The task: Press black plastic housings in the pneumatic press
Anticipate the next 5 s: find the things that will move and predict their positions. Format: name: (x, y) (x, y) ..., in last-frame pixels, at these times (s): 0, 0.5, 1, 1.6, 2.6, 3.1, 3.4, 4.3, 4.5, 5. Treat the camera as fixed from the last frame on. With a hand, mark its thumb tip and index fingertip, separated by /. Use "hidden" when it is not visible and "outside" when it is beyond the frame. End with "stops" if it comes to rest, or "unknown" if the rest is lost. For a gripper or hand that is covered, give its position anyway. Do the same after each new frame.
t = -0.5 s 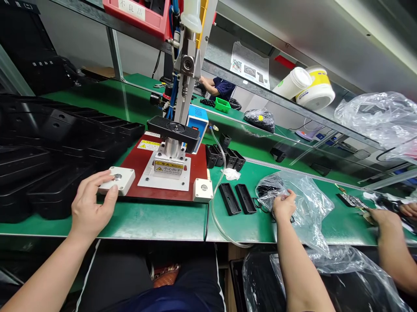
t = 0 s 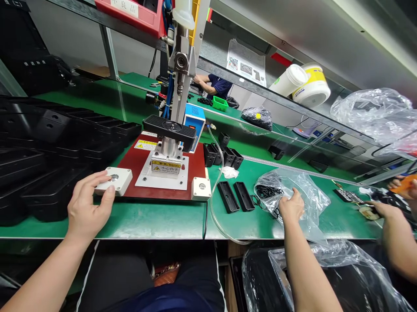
black rubber O-ring: hidden hidden (256, 200) (255, 197) (254, 199) (254, 198) (254, 199) (175, 126) (170, 126) hidden
right hand: (284, 197)/(292, 189) (285, 202)/(285, 197) (275, 202)/(275, 196) (256, 201)/(254, 200) (257, 201)/(255, 201) (257, 201)/(254, 201) (258, 201)/(256, 200) (181, 125)/(173, 129) (173, 125)/(168, 130) (157, 139)/(160, 118)

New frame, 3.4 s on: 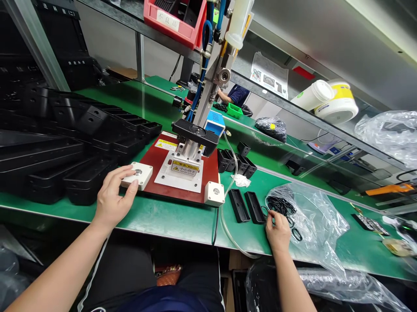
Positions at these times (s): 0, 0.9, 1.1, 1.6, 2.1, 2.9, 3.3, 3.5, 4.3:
black rubber O-ring: (265, 211) (202, 131) (197, 131) hidden hidden hidden hidden hidden hidden
right hand: (270, 214)/(267, 213) (210, 131)/(202, 134) (202, 130)/(196, 134) (184, 142)/(188, 122) (187, 144)/(193, 121) (212, 205)/(213, 194) (214, 196)/(215, 191) (212, 202)/(214, 192) (211, 201)/(214, 191)

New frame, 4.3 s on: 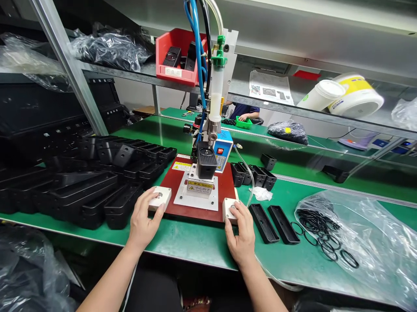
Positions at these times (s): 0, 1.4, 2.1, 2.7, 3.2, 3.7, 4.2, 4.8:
right hand: (229, 220)/(230, 209) (228, 219)/(229, 209) (228, 219)/(230, 209) (228, 218)/(231, 206) (228, 219)/(231, 206) (229, 219)/(232, 207) (229, 219)/(232, 207) (259, 216)/(262, 211)

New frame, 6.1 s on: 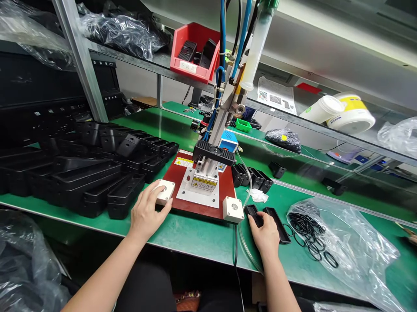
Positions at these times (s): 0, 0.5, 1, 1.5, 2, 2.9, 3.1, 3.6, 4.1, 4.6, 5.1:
black plastic cover shell: (256, 218) (255, 218) (264, 215) (261, 215) (248, 221) (219, 227) (216, 224) (224, 145) (220, 145) stops
left hand: (169, 199)/(165, 186) (169, 199)/(165, 187) (169, 199)/(165, 187) (169, 199)/(165, 186) (188, 228)/(182, 213) (195, 223)/(202, 211) (197, 203)/(200, 198) (209, 127)/(212, 129) (209, 131)/(212, 135) (209, 128)/(212, 133) (207, 133)/(212, 137)
right hand: (252, 215)/(257, 215) (251, 217)/(257, 212) (258, 214)/(268, 211) (254, 215)/(278, 205) (249, 219)/(274, 206) (222, 231)/(241, 205) (216, 239)/(232, 211) (220, 152)/(224, 138) (222, 146)/(222, 138) stops

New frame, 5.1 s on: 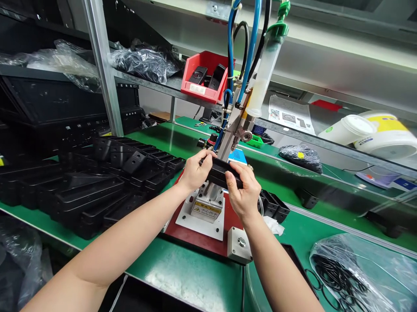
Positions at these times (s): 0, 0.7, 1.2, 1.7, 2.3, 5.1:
black ribbed plastic housing: (220, 178) (221, 178) (227, 174) (237, 266) (247, 255) hidden
black plastic cover shell: (222, 171) (222, 171) (229, 165) (244, 251) (247, 244) hidden
right hand: (229, 173)/(228, 165) (238, 173)/(230, 170) (258, 165)/(243, 162) (264, 224)/(250, 220) (272, 305)/(284, 267) unknown

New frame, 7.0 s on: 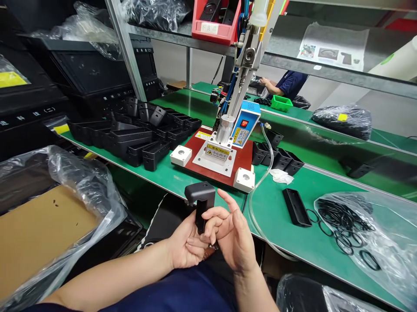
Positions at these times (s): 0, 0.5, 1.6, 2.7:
black ribbed plastic housing: (202, 205) (204, 204) (211, 206) (232, 108)
left hand: (210, 209)/(207, 231) (198, 202)/(207, 222) (206, 219)/(204, 213) (217, 100)/(219, 97)
right hand: (235, 207)/(219, 191) (231, 207)/(222, 198) (238, 201)/(231, 198) (245, 109)/(248, 104)

